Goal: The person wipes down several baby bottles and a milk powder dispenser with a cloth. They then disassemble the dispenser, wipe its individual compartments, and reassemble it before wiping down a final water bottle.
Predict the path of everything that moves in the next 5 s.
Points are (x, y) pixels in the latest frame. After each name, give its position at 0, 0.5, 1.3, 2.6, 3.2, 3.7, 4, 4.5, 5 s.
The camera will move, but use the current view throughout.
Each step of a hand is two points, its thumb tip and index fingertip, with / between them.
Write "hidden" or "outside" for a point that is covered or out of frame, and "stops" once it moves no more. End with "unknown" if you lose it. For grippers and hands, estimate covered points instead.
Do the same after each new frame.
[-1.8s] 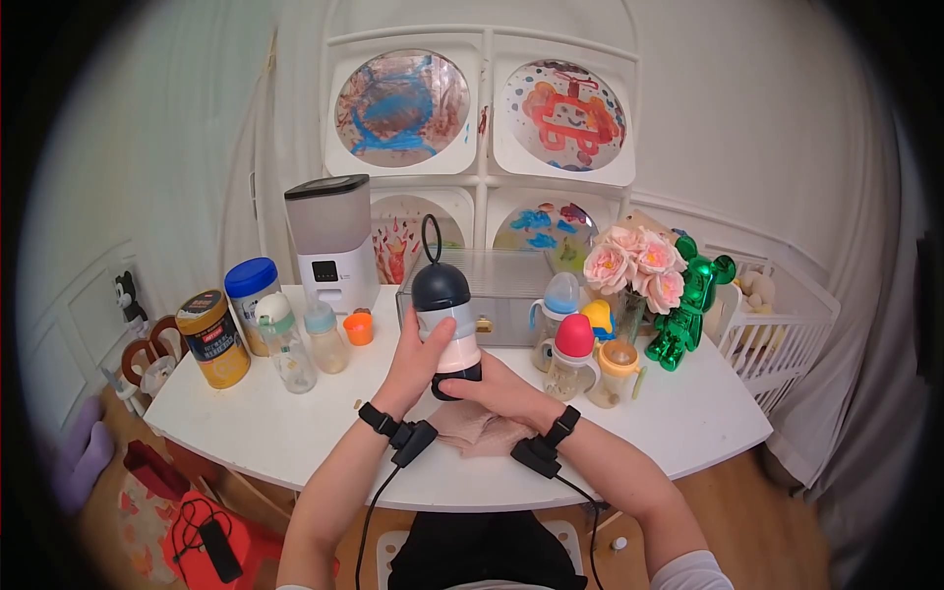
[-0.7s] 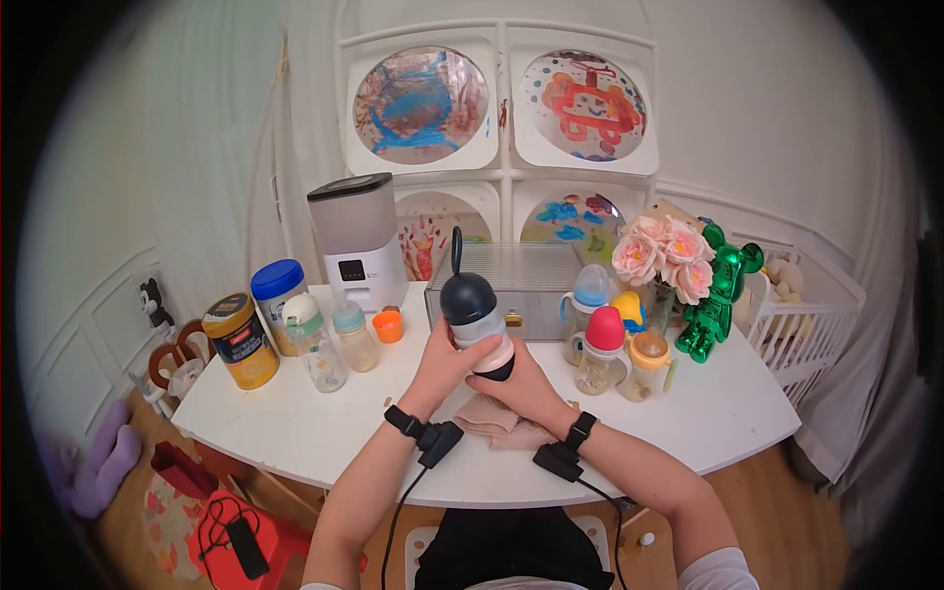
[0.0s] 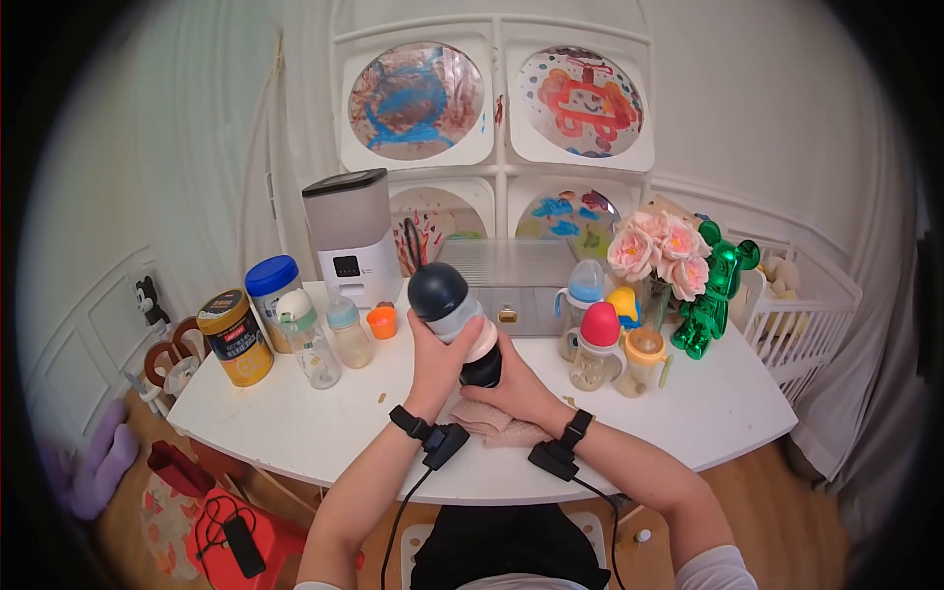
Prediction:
dark navy domed dispenser lid with loop: (438, 291) (400, 285) (415, 285) (472, 315) (430, 298) (463, 313) (448, 302) (417, 295) (415, 297)
light blue-gray dispenser compartment: (456, 320) (425, 308) (436, 310) (477, 353) (438, 325) (474, 349) (460, 333) (445, 320) (440, 320)
pale pink dispenser compartment: (479, 342) (452, 326) (461, 329) (483, 377) (456, 353) (487, 372) (473, 360) (468, 360) (456, 366)
dark navy dispenser compartment: (481, 367) (482, 354) (505, 358) (513, 351) stops
left hand: (482, 321)/(440, 296) (434, 301)/(419, 289) (447, 304)/(428, 291) (491, 354)/(488, 319) (463, 316)/(429, 297) (485, 347)/(474, 309) (478, 325)/(448, 295) (427, 306)/(453, 299) (436, 304)/(434, 303)
right hand: (464, 387)/(485, 331) (470, 387)/(479, 329) (494, 385)/(517, 339) (464, 389)/(460, 360) (463, 383)/(468, 334) (459, 383)/(468, 327) (458, 386)/(469, 337) (457, 398)/(473, 329) (449, 401)/(463, 341)

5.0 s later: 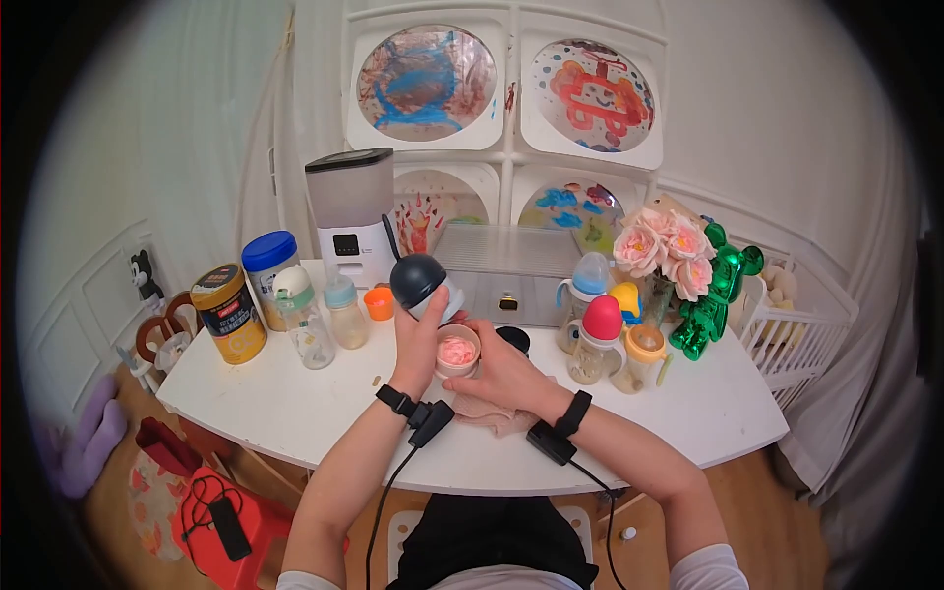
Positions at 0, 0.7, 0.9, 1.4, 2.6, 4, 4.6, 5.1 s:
dark navy domed dispenser lid with loop: (417, 279) (414, 279) (402, 277) (361, 293) (300, 296) (391, 281) (402, 275) (399, 285)
light blue-gray dispenser compartment: (443, 304) (433, 303) (418, 301) (377, 321) (332, 307) (416, 303) (426, 298) (422, 305)
pale pink dispenser compartment: (456, 351) (441, 359) (435, 362) (431, 370) (431, 370) (434, 361) (444, 346) (460, 335)
small pink rose head: (456, 351) (441, 359) (436, 361) (429, 363) (379, 288) hidden hidden hidden
left hand: (439, 287)/(437, 286) (436, 287)/(429, 282) (422, 286)/(418, 282) (391, 307)/(365, 286) (324, 295)/(310, 287) (409, 279)/(420, 289) (414, 276)/(427, 283) (414, 291)/(415, 286)
right hand: (447, 387)/(463, 326) (435, 384)/(453, 335) (434, 389)/(451, 344) (430, 351)/(434, 341) (389, 275)/(395, 270) (436, 386)/(450, 351) (445, 378)/(460, 336) (454, 356)/(483, 326)

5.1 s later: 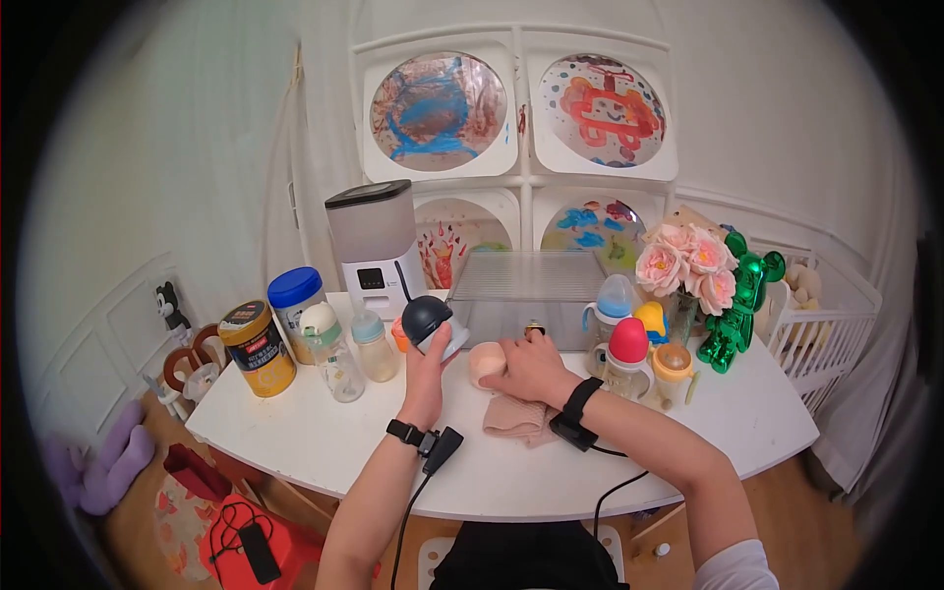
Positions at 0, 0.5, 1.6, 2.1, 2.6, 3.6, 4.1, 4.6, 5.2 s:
dark navy domed dispenser lid with loop: (425, 319) (436, 322) (471, 351) (474, 351) (490, 338) (477, 348) (467, 349) (456, 338) (442, 335)
light blue-gray dispenser compartment: (448, 338) (449, 344) (480, 387) (495, 380) (499, 369) (495, 374) (484, 378) (480, 375) (459, 376)
left hand: (440, 325)/(441, 318) (456, 333)/(450, 322) (483, 358)/(478, 327) (497, 362)/(476, 327) (489, 357)/(467, 315) (488, 358)/(452, 305) (482, 348)/(466, 324) (457, 333)/(456, 318) (418, 326)/(452, 331)
right hand: (483, 385)/(511, 354) (498, 417)/(489, 385) (476, 394)/(470, 365) (468, 398)/(475, 352) (469, 372)/(497, 332) (467, 392)/(481, 341) (470, 390)/(474, 361) (465, 400)/(484, 347) (458, 413)/(470, 346)

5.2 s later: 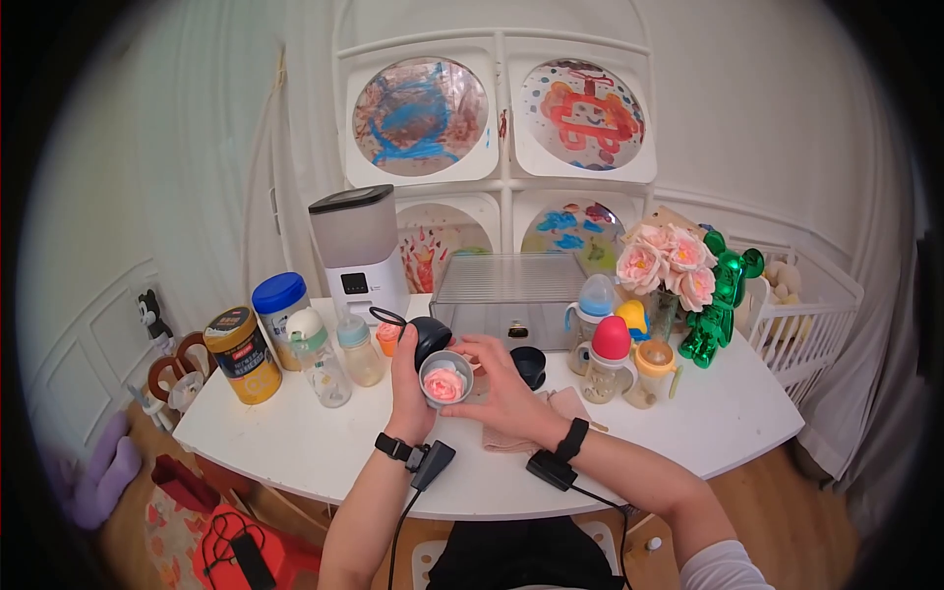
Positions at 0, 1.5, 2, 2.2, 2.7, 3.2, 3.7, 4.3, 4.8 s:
dark navy domed dispenser lid with loop: (428, 338) (413, 376) (417, 377) (415, 377) (414, 378) (421, 379) (435, 383) (409, 375) (422, 379)
light blue-gray dispenser compartment: (445, 378) (434, 417) (438, 422) (436, 422) (435, 422) (443, 424) (450, 431) (434, 417) (443, 424)
small pink rose head: (444, 383) (395, 298) (394, 317) (392, 323) hidden hidden hidden hidden (377, 324)
left hand: (405, 329)/(437, 333) (420, 364)/(412, 369) (430, 370)/(410, 373) (428, 370)/(408, 374) (428, 370)/(406, 373) (435, 372)/(414, 376) (443, 379)/(427, 367) (414, 365)/(408, 362) (427, 375)/(418, 365)
right hand: (447, 414)/(456, 347) (399, 292)/(409, 289) (403, 312)/(407, 307) (403, 317)/(407, 311) (384, 318)/(408, 318) (402, 344)/(415, 326) (425, 367)/(429, 356) (449, 381)/(432, 361) (380, 321)/(386, 319)

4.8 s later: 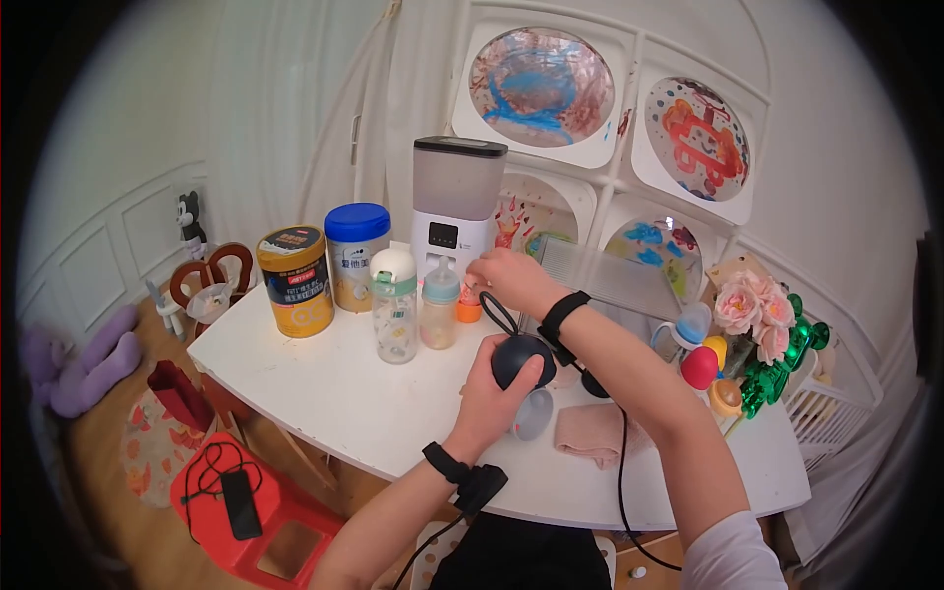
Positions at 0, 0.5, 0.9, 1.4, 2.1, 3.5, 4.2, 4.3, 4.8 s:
dark navy domed dispenser lid with loop: (522, 361) (517, 359) (515, 358) (510, 324) (530, 340) stops
light blue-gray dispenser compartment: (533, 414) (530, 411) (528, 409) (529, 374) (545, 388) (541, 363) (553, 361) stops
pink cloth: (593, 432) (593, 432) (593, 432) (593, 432) (593, 432) (593, 432) (571, 437) stops
left hand: (534, 359)/(517, 345) (527, 357)/(509, 341) (529, 354)/(513, 341) (514, 310)/(514, 313) (540, 329)/(527, 332) (545, 335)/(512, 312) stops
right hand: (475, 285)/(480, 283) (470, 303)/(471, 301) (467, 298)/(465, 286) (556, 290)/(562, 275) (575, 404)/(572, 357) (543, 376)/(560, 338) (572, 474)/(579, 422) (578, 468)/(584, 411) (573, 452)/(573, 430)

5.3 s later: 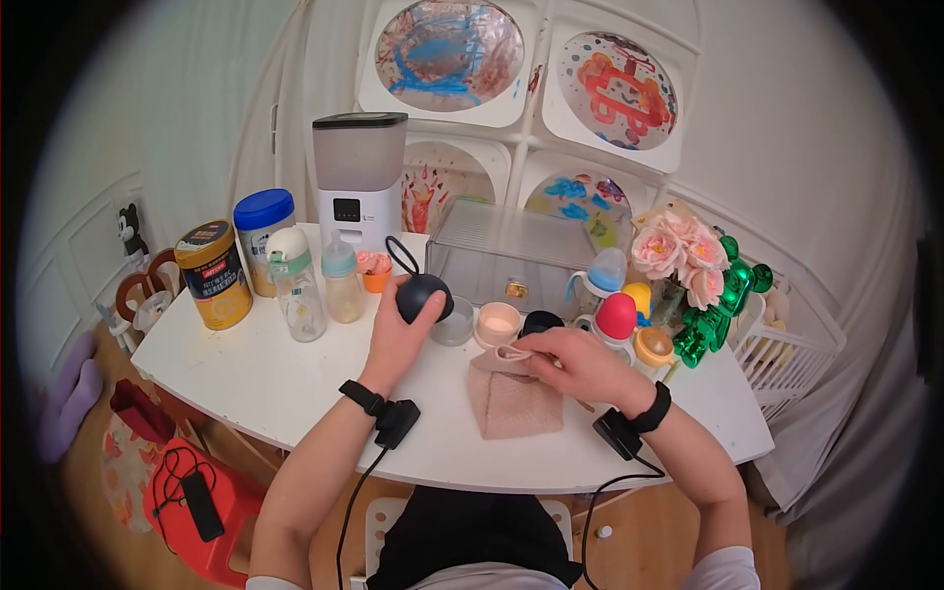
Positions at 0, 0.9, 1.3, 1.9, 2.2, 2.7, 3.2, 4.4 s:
dark navy domed dispenser lid with loop: (423, 298) (456, 333) (452, 330) (453, 337) (472, 395) (427, 296) (415, 279) (410, 275)
pink cloth: (515, 392) (488, 381) (483, 382) (489, 393) (515, 405) (493, 401) (550, 433) (564, 435)
left hand: (440, 295)/(415, 281) (469, 341)/(457, 309) (466, 335)/(456, 309) (462, 340)/(464, 318) (469, 394)/(489, 372) (403, 280)/(449, 288) (433, 278)/(401, 257) (390, 255)/(417, 265)
right hand: (530, 362)/(512, 343) (487, 413)/(522, 399) (501, 404)/(517, 398) (514, 404)/(498, 411) (578, 357)/(562, 352) (481, 460)/(473, 409) (543, 465)/(541, 430) (431, 336)/(462, 299)

